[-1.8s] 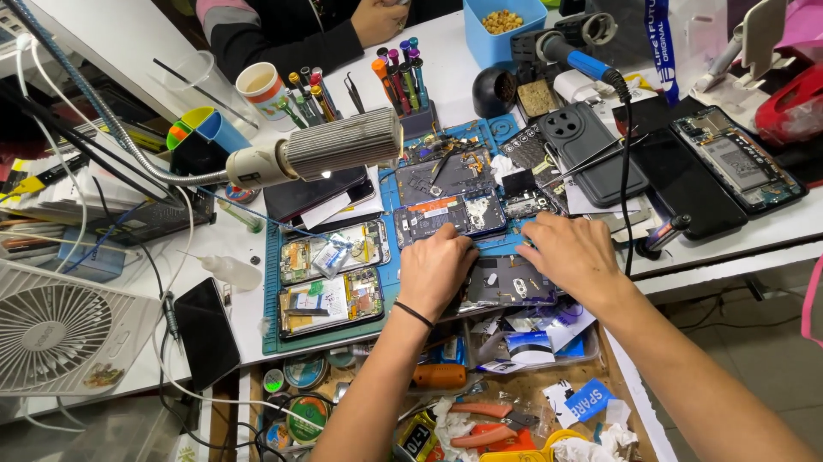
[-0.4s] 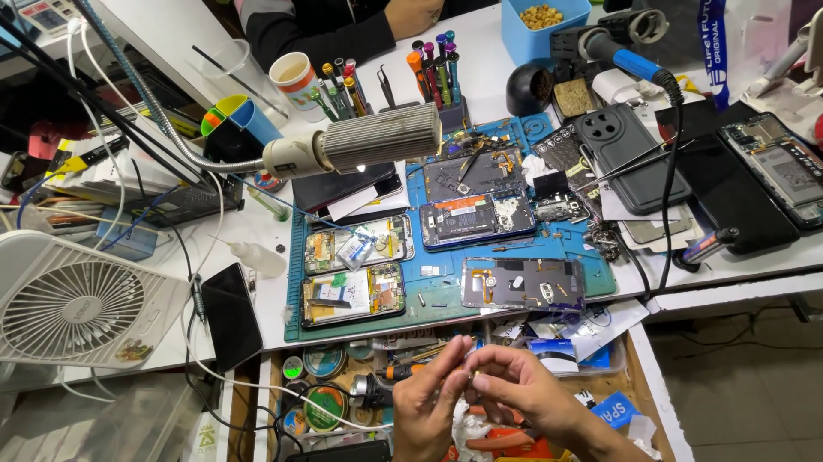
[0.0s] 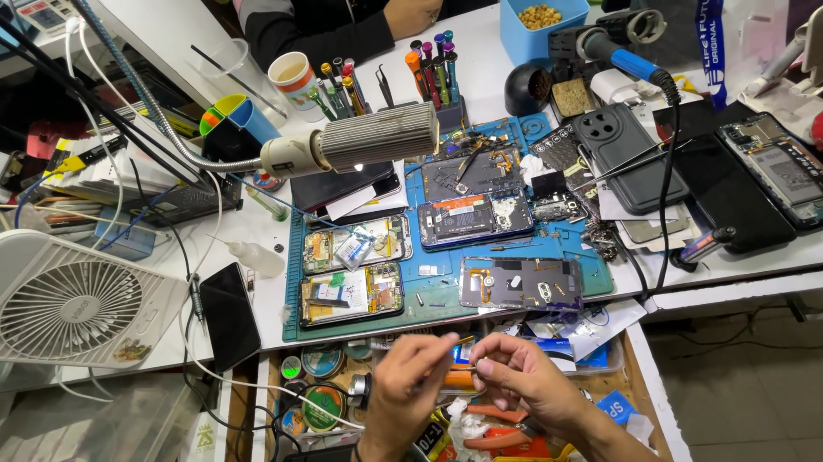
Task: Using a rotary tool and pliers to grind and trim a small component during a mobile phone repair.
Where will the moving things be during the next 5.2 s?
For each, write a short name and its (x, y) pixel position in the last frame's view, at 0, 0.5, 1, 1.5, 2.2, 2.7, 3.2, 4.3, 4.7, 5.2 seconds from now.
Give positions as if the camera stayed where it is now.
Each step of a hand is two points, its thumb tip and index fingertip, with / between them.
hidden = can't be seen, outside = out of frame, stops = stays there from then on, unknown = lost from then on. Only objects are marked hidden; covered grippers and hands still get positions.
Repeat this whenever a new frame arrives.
orange and black rotary tool: (453, 379) (453, 379) (453, 379) (453, 379) (430, 374) (419, 372) (411, 358) (469, 389) (479, 366) (511, 388)
small cutting disc on metal shaft: (468, 367) (481, 355) (485, 352) (486, 350) (478, 371) (397, 373) (333, 364) (422, 354) (439, 318) (492, 352)
tiny brass collet: (419, 299) (441, 319) (466, 343) (467, 349) hidden hidden hidden hidden hidden hidden
left hand: (450, 359)/(453, 336) (410, 294)/(415, 297) (465, 352)/(463, 348) (464, 353)/(462, 353) (471, 373)/(469, 379) (394, 387)/(400, 360) (329, 368)/(311, 343) (430, 367)/(414, 345) (437, 334)/(437, 307) (490, 367)/(490, 351)
right hand: (476, 366)/(473, 362) (498, 350)/(491, 351) (504, 349)/(497, 349) (507, 347)/(500, 348) (483, 362)/(480, 359) (432, 379)/(441, 376) (421, 366)/(437, 355) (465, 401)/(472, 385) (482, 371)/(437, 339) (495, 359)/(474, 386)

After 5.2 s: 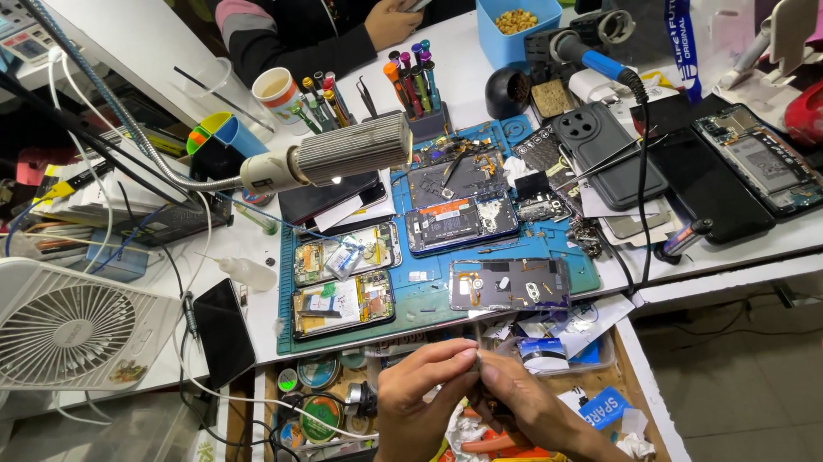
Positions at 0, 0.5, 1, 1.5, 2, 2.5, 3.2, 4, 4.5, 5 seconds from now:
orange and black rotary tool: (491, 391) (519, 413) (516, 409) (511, 405) (508, 405) (497, 397) (491, 395) (515, 401) (497, 382) (499, 387)
small cutting disc on metal shaft: (477, 355) hidden hidden hidden (438, 379) hidden hidden (481, 338) (487, 305) (477, 308)
left hand: (476, 370)/(475, 355) (467, 376)/(467, 363) (485, 360)/(467, 372) (483, 361)/(481, 340) (484, 365)/(491, 361) (424, 338)/(428, 294) (464, 345)/(468, 298) (474, 391)/(448, 363) (510, 407)/(467, 356) (446, 353)/(430, 306)
right hand: (482, 363)/(465, 390) (516, 337)/(513, 385) (504, 342)/(498, 386) (497, 348)/(447, 345) (495, 367)/(446, 354) (487, 359)/(444, 336) (482, 360)/(447, 364) (503, 355)/(466, 357) (491, 363)/(469, 338) (487, 364)/(479, 374)

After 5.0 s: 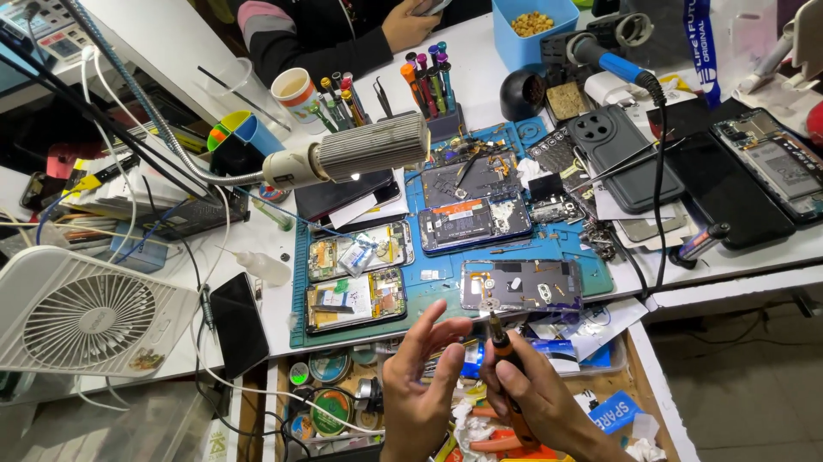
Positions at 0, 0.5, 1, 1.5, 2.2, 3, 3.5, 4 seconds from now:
orange and black rotary tool: (512, 382) (506, 367) (504, 372) (505, 372) (508, 372) stops
small cutting disc on metal shaft: (490, 305) (481, 321) hidden hidden (483, 338) hidden hidden hidden
left hand: (458, 348)/(443, 302) (499, 341)/(470, 287) (494, 341)/(493, 311) (485, 354)/(506, 330) (485, 351)/(508, 329) (509, 345)/(500, 320) (506, 339)/(503, 318) (493, 341)/(509, 325)
right hand: (499, 360)/(490, 371) (493, 373)/(471, 361) (494, 377)/(472, 372) (491, 379)/(469, 368) (500, 379)/(495, 390) (495, 374)/(493, 384) (498, 375)/(486, 381) (504, 377)/(484, 375)

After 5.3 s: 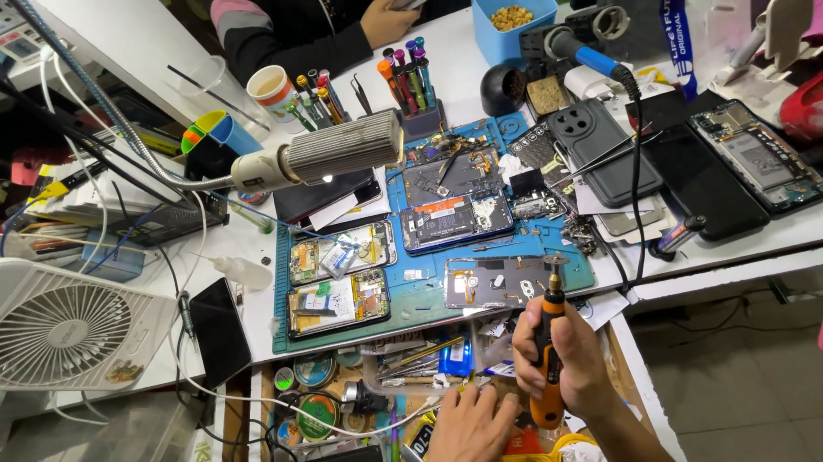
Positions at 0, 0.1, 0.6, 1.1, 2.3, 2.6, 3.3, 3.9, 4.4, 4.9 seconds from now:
orange and black rotary tool: (548, 359) (553, 357) (515, 374) (503, 373) (489, 380) (484, 382) (495, 387) (497, 385) (496, 390) (487, 397)
orange-handled cutting pliers: (512, 410) (513, 409) (398, 369) (407, 361) (400, 341) (421, 354) (457, 366) (465, 369) (459, 373) (453, 382)
small cutting disc on metal shaft: (554, 261) (563, 256) (494, 288) (469, 313) (436, 348) (430, 350) (447, 363) (446, 362) (442, 368) (434, 376)
left hand: (507, 416)/(504, 405) (512, 427)/(495, 405) (403, 404)/(408, 371) (411, 406)/(414, 379) (416, 412)/(413, 316) (430, 407)/(419, 317) (453, 385)/(434, 359) (472, 396)/(426, 340) (451, 389)/(420, 351) (452, 384)/(422, 329)
right hand: (562, 325)/(531, 330) (567, 322)/(536, 327) (504, 347)/(487, 359) (490, 366)/(479, 376) (467, 387)/(467, 397) (465, 389)/(459, 390) (472, 395)/(467, 394) (477, 395)/(473, 386) (478, 401)/(471, 388) (465, 407)/(461, 389)

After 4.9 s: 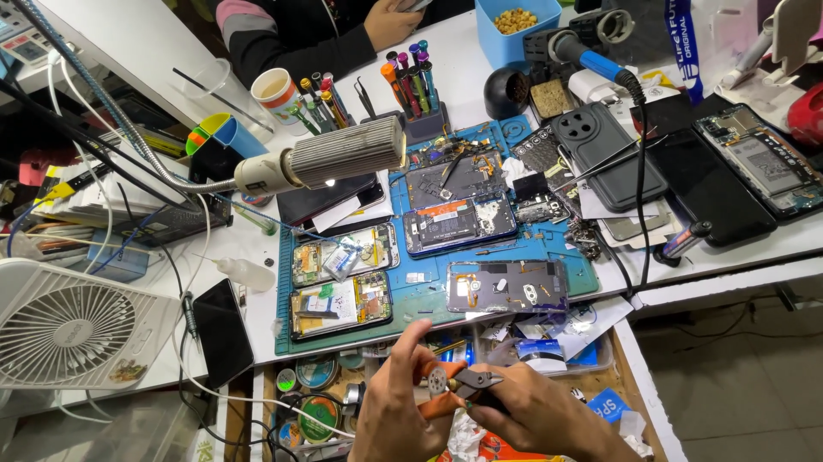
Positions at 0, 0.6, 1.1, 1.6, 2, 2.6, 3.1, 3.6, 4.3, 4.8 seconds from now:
orange and black rotary tool: (490, 402) (483, 440) (485, 440) (487, 439) (496, 451) (524, 363) (377, 407) (321, 417) (357, 350) (384, 339)
orange-handled cutting pliers: (457, 386) (456, 412) (458, 425) (446, 410) (478, 417) (513, 424) stops
small cutting disc on metal shaft: (437, 380) (435, 398) (438, 408) (434, 402) (481, 349) (558, 262) (304, 322) (257, 335) (319, 268) (353, 244)
thin dark phone button strip: (424, 312) (424, 312) (424, 312) (424, 312) (424, 312) (424, 312) (424, 312) (423, 328) (421, 355) (442, 372)
left hand: (455, 388)/(426, 333) (475, 410)/(450, 405) (460, 421)/(457, 416) (436, 411)/(466, 338) (430, 445)/(432, 434) (520, 430)/(504, 365) (415, 444)/(375, 383) (313, 416)/(360, 432) (409, 368)/(395, 343) (437, 361)/(408, 345)
right hand: (467, 411)/(464, 393) (485, 431)/(469, 450) (488, 428)/(474, 450) (498, 426)/(468, 442) (508, 454)/outside (540, 329)/(517, 329) (446, 334)/(444, 324) (449, 308)/(450, 313) (425, 360)/(427, 365) (443, 381)/(441, 381)

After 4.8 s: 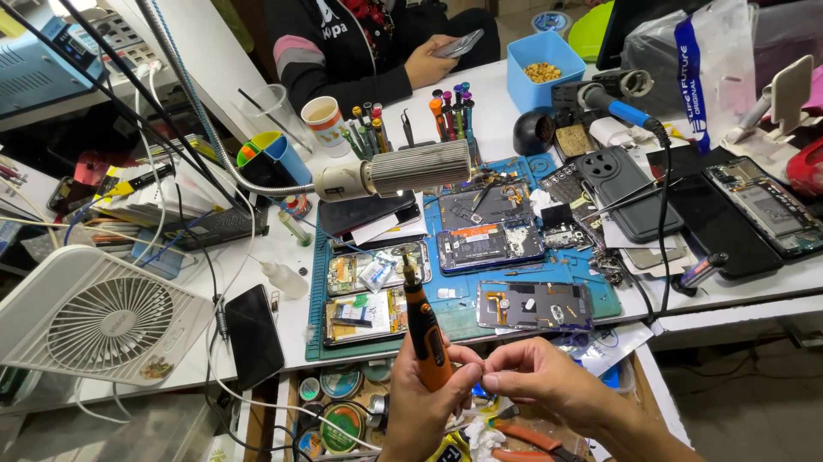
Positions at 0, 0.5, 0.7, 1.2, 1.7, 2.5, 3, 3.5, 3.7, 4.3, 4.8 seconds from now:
orange and black rotary tool: (428, 341) (404, 352) (407, 350) (418, 341) (424, 357) (427, 361) (430, 349) (430, 343) stops
small cutting disc on metal shaft: (404, 252) (339, 268) (344, 269) (367, 267) (377, 299) (383, 306) (394, 281) (388, 270) (383, 268) (421, 257) (392, 262)
thin dark phone button strip: (481, 376) (472, 368) (475, 367) (481, 357) (487, 366) (488, 371) (495, 358) (500, 351) (500, 350) (499, 349) (500, 341)
left hand: (478, 365)/(450, 348) (458, 355)/(430, 345) (462, 355)/(434, 343) (470, 353)/(444, 339) (478, 369)/(449, 353) (478, 367)/(451, 355) (462, 367)/(441, 335) (469, 368)/(424, 325) (453, 369)/(416, 321) (463, 367)/(421, 319) (469, 372)/(421, 320)
right hand: (483, 383)/(479, 385) (478, 384)/(470, 383) (479, 376)/(470, 382) (488, 356)/(483, 370) (499, 362)/(494, 379) (495, 360)/(491, 382) (506, 350)/(498, 372) (509, 343)/(502, 367) (511, 342)/(502, 364) (509, 345)/(499, 359) (512, 339)/(510, 359)

